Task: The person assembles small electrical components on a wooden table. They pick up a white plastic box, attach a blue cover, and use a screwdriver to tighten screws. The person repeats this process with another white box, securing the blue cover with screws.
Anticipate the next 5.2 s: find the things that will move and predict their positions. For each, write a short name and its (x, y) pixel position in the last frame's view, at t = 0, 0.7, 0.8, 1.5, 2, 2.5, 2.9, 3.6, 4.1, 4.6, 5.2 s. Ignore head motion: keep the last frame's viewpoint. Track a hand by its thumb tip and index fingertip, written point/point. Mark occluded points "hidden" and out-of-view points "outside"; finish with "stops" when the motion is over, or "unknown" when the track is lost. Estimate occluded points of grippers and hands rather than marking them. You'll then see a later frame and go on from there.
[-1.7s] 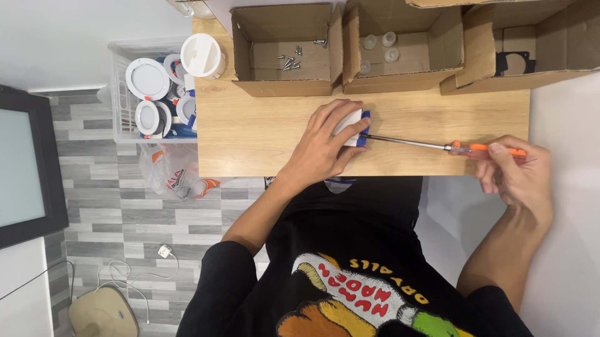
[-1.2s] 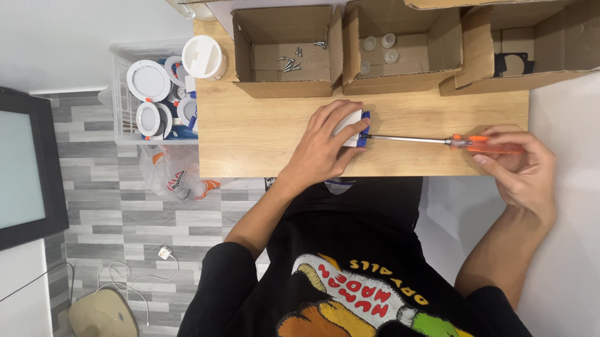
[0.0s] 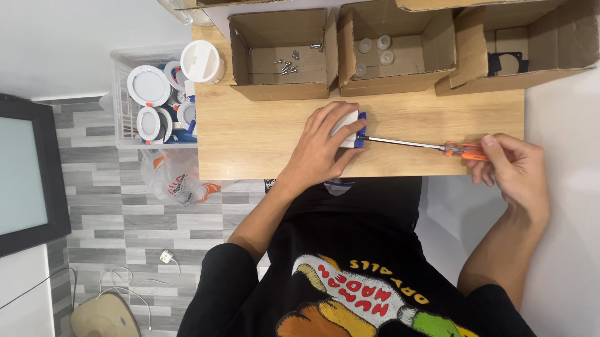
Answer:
orange-handled screwdriver: (441, 148) (440, 150) (440, 150) (441, 147) (443, 146) (443, 150) (443, 154) (452, 152) (459, 148) stops
small silver screw: (360, 138) (359, 137) (360, 139) (360, 138) (361, 138) (360, 139) (360, 139) (373, 145) hidden hidden hidden
left hand: (363, 148)/(363, 125) (362, 147)/(362, 125) (363, 147)/(362, 125) (363, 147)/(365, 125) (363, 148)/(366, 124) (363, 147)/(366, 124) (363, 147)/(366, 124) (364, 149)/(370, 140) (316, 64)/(319, 54) (360, 155)/(357, 109) (372, 160)/(365, 139)
right hand: (484, 137)/(465, 147) (486, 144)/(467, 150) (478, 148)/(469, 149) (488, 138)/(473, 151) (473, 162)/(487, 140) (473, 168)/(490, 149) (476, 166)/(485, 157) (489, 165)/(502, 159) (504, 160)/(517, 149) (524, 147)/(520, 140) (522, 148)/(521, 144)

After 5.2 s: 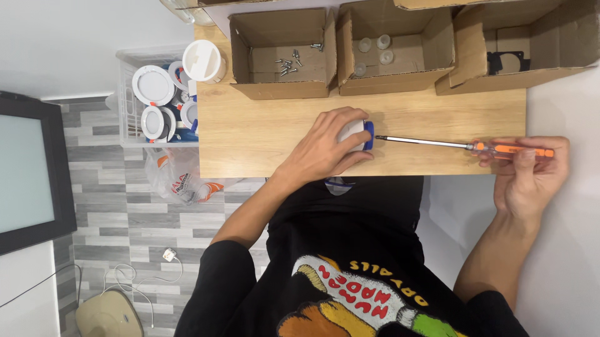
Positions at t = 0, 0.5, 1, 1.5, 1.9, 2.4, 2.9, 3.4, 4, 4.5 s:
orange-handled screwdriver: (464, 146) (455, 151) (451, 153) (450, 159) (446, 158) (445, 154) stops
left hand: (373, 158)/(366, 136) (370, 149)/(369, 134) (370, 150)/(369, 136) (370, 150)/(370, 135) (365, 150)/(368, 136) (364, 149)/(367, 135) stops
right hand: (525, 147)/(525, 143) (512, 150)/(513, 147) (508, 143)/(498, 156) (499, 144)/(493, 189) (484, 160)/(481, 161) (473, 171)/(493, 144) (479, 165)/(484, 153) (490, 142)/(476, 155) (480, 172)/(500, 147) (484, 158)/(489, 150)

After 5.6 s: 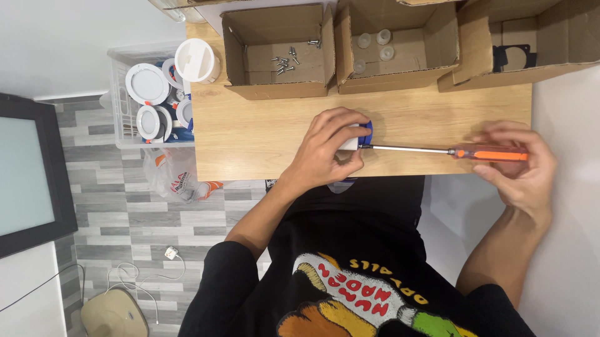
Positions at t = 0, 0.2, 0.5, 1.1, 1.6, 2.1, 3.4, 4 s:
orange-handled screwdriver: (448, 152) (446, 153) (448, 150) (448, 152) (449, 146) (451, 146) (456, 152) (461, 142)
small silver screw: (361, 147) (361, 147) (361, 146) (362, 147) (362, 145) (363, 139) (364, 148) (326, 93)
left hand: (360, 148)/(368, 134) (359, 147)/(367, 134) (359, 147)/(366, 134) (359, 147)/(367, 134) (363, 146)/(368, 133) (364, 146)/(368, 133) (362, 143)/(360, 146) (325, 99)/(318, 93)
right hand: (479, 161)/(492, 141) (493, 139)/(475, 154) (488, 154)/(495, 145) (490, 145)/(484, 147) (480, 164)/(501, 132) (484, 162)/(504, 151) (502, 162)/(511, 157) (513, 155)/(522, 152)

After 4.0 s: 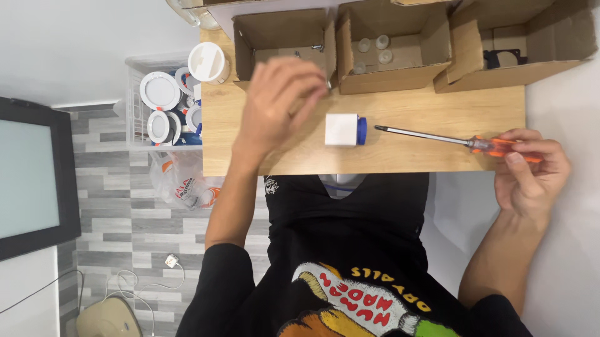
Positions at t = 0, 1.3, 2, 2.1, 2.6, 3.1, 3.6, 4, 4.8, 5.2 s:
orange-handled screwdriver: (459, 141) (462, 144) (454, 152) (453, 152) (450, 153) (447, 152) stops
left hand: (327, 90)/(321, 83) (359, 145)/(355, 117) (362, 141)/(364, 125) stops
right hand: (511, 153)/(519, 149) (516, 148)/(521, 145) (506, 153)/(511, 150) (504, 152)/(508, 150) (500, 141)/(499, 162) (484, 156)/(489, 146) (485, 152)/(479, 135) (479, 162)/(490, 153) (483, 159)/(497, 146) (486, 151)/(481, 142)

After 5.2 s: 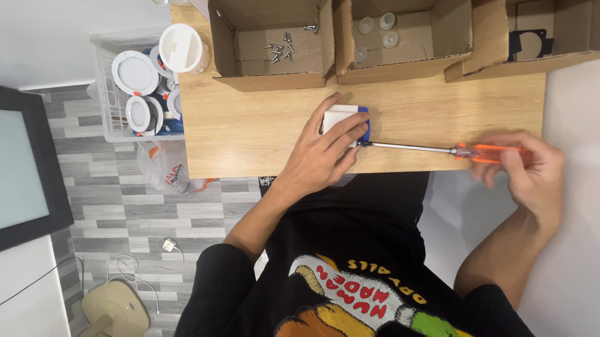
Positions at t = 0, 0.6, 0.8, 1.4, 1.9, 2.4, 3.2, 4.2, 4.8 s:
orange-handled screwdriver: (450, 151) (452, 144) (451, 149) (448, 149) (454, 145) (463, 149) (476, 142) (424, 115) (412, 108)
left hand: (358, 143)/(365, 126) (354, 141)/(364, 128) (354, 142)/(364, 127) (352, 141)/(362, 131) (352, 141)/(362, 132) (359, 141)/(357, 141) (351, 128)/(352, 125) (364, 131)/(359, 104) (352, 127)/(361, 107)
right hand: (497, 150)/(492, 138) (494, 157)/(512, 121) (505, 134)/(494, 144) (487, 160)/(490, 131) (483, 161)/(515, 142) (504, 161)/(525, 149) (524, 156)/(542, 152) (447, 127)/(463, 120) (363, 155)/(368, 107)

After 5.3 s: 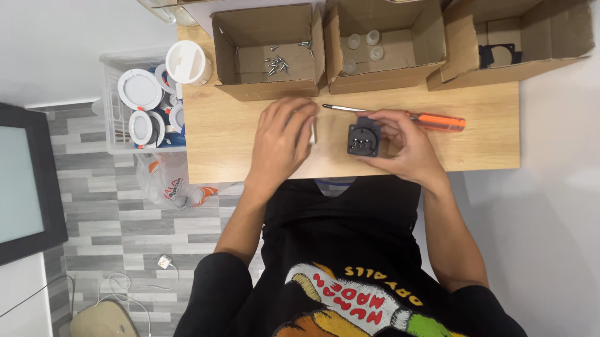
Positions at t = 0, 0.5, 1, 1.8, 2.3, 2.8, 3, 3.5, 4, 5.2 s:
orange-handled screwdriver: (394, 114) (394, 114) (394, 114) (394, 114) (394, 114) (394, 114) (393, 113) (421, 163) (388, 185) (376, 200)
blue socket cover with black core: (364, 139) (368, 140) (377, 136) (373, 138) (381, 143) (367, 140) (360, 133) (354, 131) (353, 130) (346, 137)
black rubber gasket: (363, 141) (366, 136) (370, 134) (439, 91) (502, 52) stops
left hand: (312, 119)/(317, 106) (364, 123)/(365, 120) (377, 125)/(379, 123) (550, 42)/(535, 29) (398, 172)/(377, 122) (374, 152)/(355, 121) (346, 128)/(361, 113) (340, 125)/(357, 107) (346, 121)/(356, 113) (342, 131)/(348, 126)
right hand: (357, 163)/(371, 116) (360, 159)/(379, 112) (365, 158)/(388, 110) (361, 156)/(383, 112) (359, 165)/(398, 124) (404, 138)/(430, 109) (406, 129)/(414, 110) (431, 190)/(421, 169) (395, 216)/(394, 190) (382, 224)/(382, 195)

